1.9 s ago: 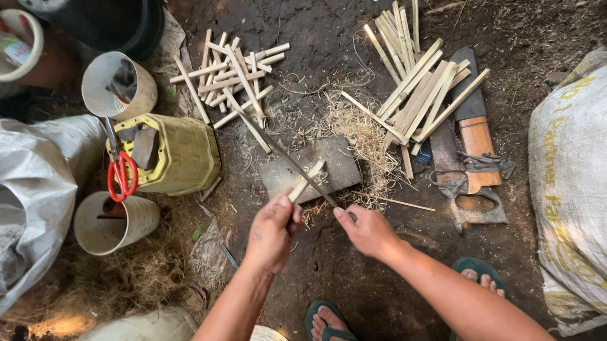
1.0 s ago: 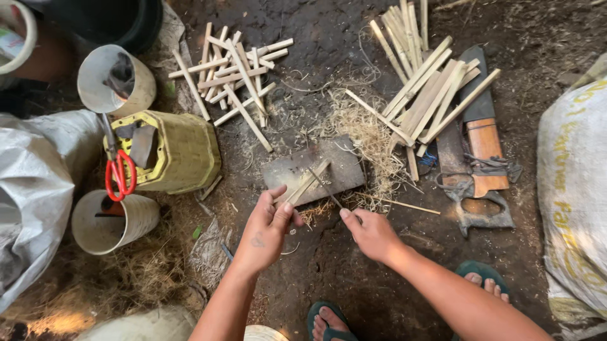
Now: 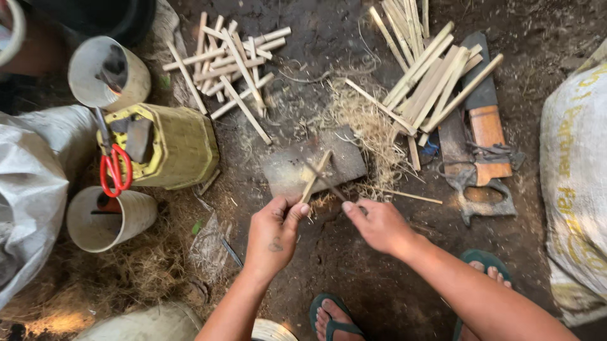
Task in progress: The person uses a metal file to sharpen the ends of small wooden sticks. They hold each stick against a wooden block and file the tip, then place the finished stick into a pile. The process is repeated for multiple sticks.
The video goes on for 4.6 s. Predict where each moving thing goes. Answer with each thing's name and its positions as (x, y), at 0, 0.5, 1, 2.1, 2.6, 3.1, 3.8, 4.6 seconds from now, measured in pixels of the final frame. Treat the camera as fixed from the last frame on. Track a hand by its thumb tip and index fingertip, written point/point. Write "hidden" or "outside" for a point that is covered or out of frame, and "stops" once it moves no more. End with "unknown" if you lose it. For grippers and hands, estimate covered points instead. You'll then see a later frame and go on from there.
long dark metal blade (file): (318, 174) (270, 173) (335, 161) (303, 155) (275, 165) (272, 169) (334, 168) (322, 177)
left hand: (305, 204)/(301, 204) (300, 202)/(295, 207) (305, 206)/(299, 205) (287, 192)/(291, 194) (294, 200)/(289, 193) (294, 202)/(292, 198) (300, 211)/(295, 202) (301, 220)/(301, 203)
right hand: (345, 206)/(357, 222) (339, 218)/(351, 225) (357, 196)/(368, 209) (355, 198)/(365, 206) (338, 221)/(346, 229) (341, 221)/(349, 220) (361, 202)/(373, 218) (346, 211)/(359, 230)

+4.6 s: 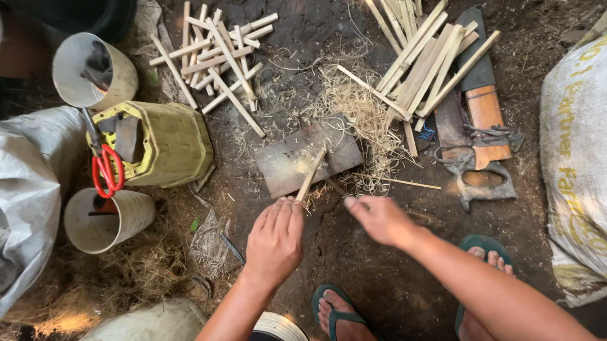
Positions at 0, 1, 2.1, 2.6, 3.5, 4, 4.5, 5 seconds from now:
long dark metal blade (file): (318, 170) (339, 158) (323, 151) (328, 166) (313, 149) (300, 156) (315, 147) (301, 175)
left hand: (296, 216)/(296, 199) (290, 215)/(292, 198) (292, 205)/(287, 196) (295, 208)/(292, 201) (278, 200)/(285, 196) (279, 205)/(285, 202) (279, 204)/(284, 201) (289, 211)/(300, 196)
right hand: (343, 204)/(358, 222) (361, 191)/(370, 212) (356, 194)/(370, 209) (344, 194)/(356, 202) (353, 199)/(361, 216) (350, 201)/(367, 207) (357, 191)/(373, 208) (348, 207)/(362, 217)

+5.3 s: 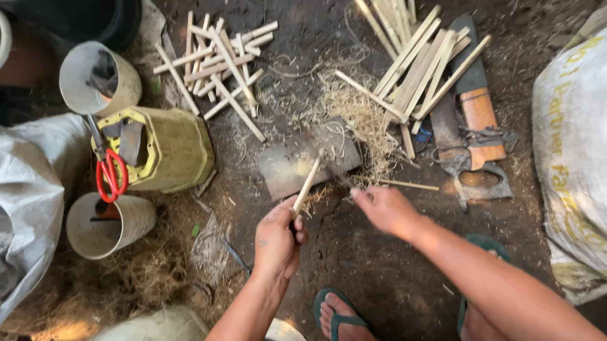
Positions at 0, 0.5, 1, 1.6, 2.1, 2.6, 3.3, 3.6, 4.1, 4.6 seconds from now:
small pale wooden stick: (306, 186) (310, 183) (311, 175) (311, 172) (313, 171) (313, 169) (308, 175) (309, 175) (309, 179) (313, 179)
long dark metal blade (file): (324, 159) (324, 148) (313, 170) (263, 188) (261, 179) (277, 183) (300, 180) (275, 184) (330, 148) (329, 164)
left hand: (292, 209)/(303, 193) (291, 207)/(301, 192) (296, 205)/(302, 191) (294, 207)/(302, 193) (294, 206)/(304, 207) (294, 202)/(305, 197) (290, 208)/(304, 193) (290, 207)/(304, 195) (288, 211)/(303, 196) (294, 208)/(298, 195)
right hand: (357, 192)/(370, 209) (361, 184)/(377, 199) (345, 205)/(351, 215) (339, 220)/(351, 223) (339, 226)/(353, 234) (341, 227)/(353, 233) (342, 211)/(359, 225) (346, 212)/(361, 223) (351, 184)/(364, 192) (363, 190)/(372, 200)

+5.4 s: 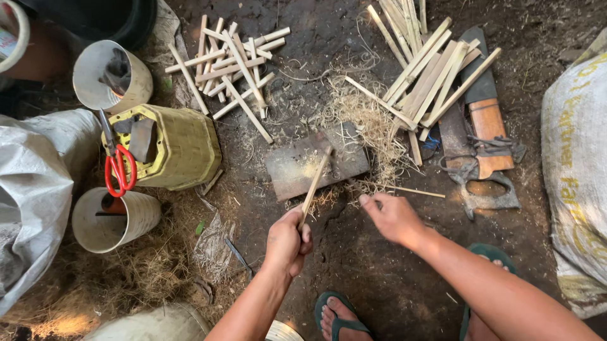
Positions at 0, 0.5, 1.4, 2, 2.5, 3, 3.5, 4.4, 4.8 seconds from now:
long dark metal blade (file): (337, 170) (336, 152) (291, 181) (303, 170) (329, 162) (332, 155) (308, 157) (329, 152) (330, 145)
left hand: (295, 213)/(310, 203) (302, 211)/(314, 210) (306, 209)/(317, 216) (306, 208)/(313, 221) (305, 209)/(316, 219) (307, 210)/(316, 220) (307, 211)/(320, 217) (305, 213)/(324, 209) (296, 215)/(314, 214)
right hand: (363, 199)/(370, 205) (365, 185)/(382, 198) (352, 208)/(364, 214) (351, 205)/(364, 215) (353, 193)/(366, 203) (359, 184)/(371, 203) (357, 189)/(374, 190) (364, 189)/(380, 202) (373, 179)/(394, 194)

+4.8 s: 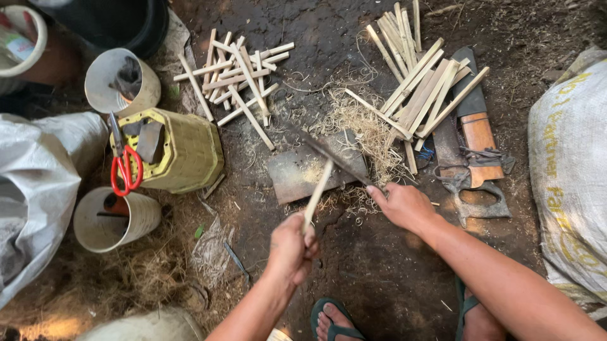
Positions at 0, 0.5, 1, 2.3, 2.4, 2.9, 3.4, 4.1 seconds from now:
small pale wooden stick: (317, 194) (320, 166) (328, 215) (325, 176) (330, 175) (329, 177) (326, 177) (320, 175)
long dark metal blade (file): (332, 156) (326, 142) (318, 145) (305, 162) (278, 156) (327, 175) (285, 178) (308, 171)
left hand: (299, 219)/(316, 219) (311, 216)/(323, 211) (295, 179)/(288, 164) (308, 199)/(308, 194) (313, 204)/(312, 199) (312, 202)/(311, 199) (302, 201)/(302, 202) (294, 201)/(295, 203)
right hand: (371, 189)/(391, 205) (349, 180)/(363, 170) (323, 205)/(320, 208) (342, 212)/(343, 209) (337, 221)/(340, 218) (352, 201)/(360, 214) (353, 218)/(361, 228) (362, 210)/(369, 222)

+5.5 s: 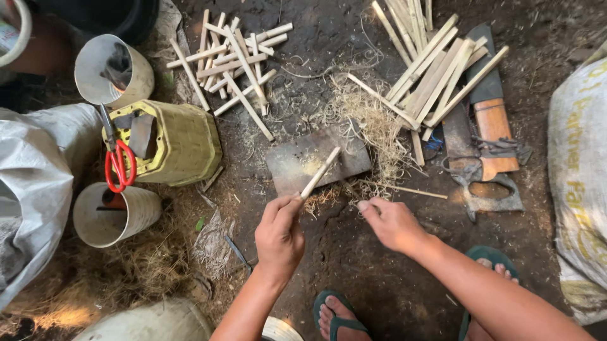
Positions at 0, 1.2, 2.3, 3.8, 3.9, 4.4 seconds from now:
long dark metal blade (file): (334, 177) (319, 157) (257, 175) (328, 173) (336, 150) (338, 151)
left hand: (294, 208)/(298, 199) (298, 215)/(303, 206) (290, 205)/(289, 204) stops
right hand: (362, 205)/(369, 212) (352, 201)/(370, 209) (336, 227)/(343, 235) (354, 200)/(362, 208) (361, 183)/(372, 192) (362, 185)/(372, 195)

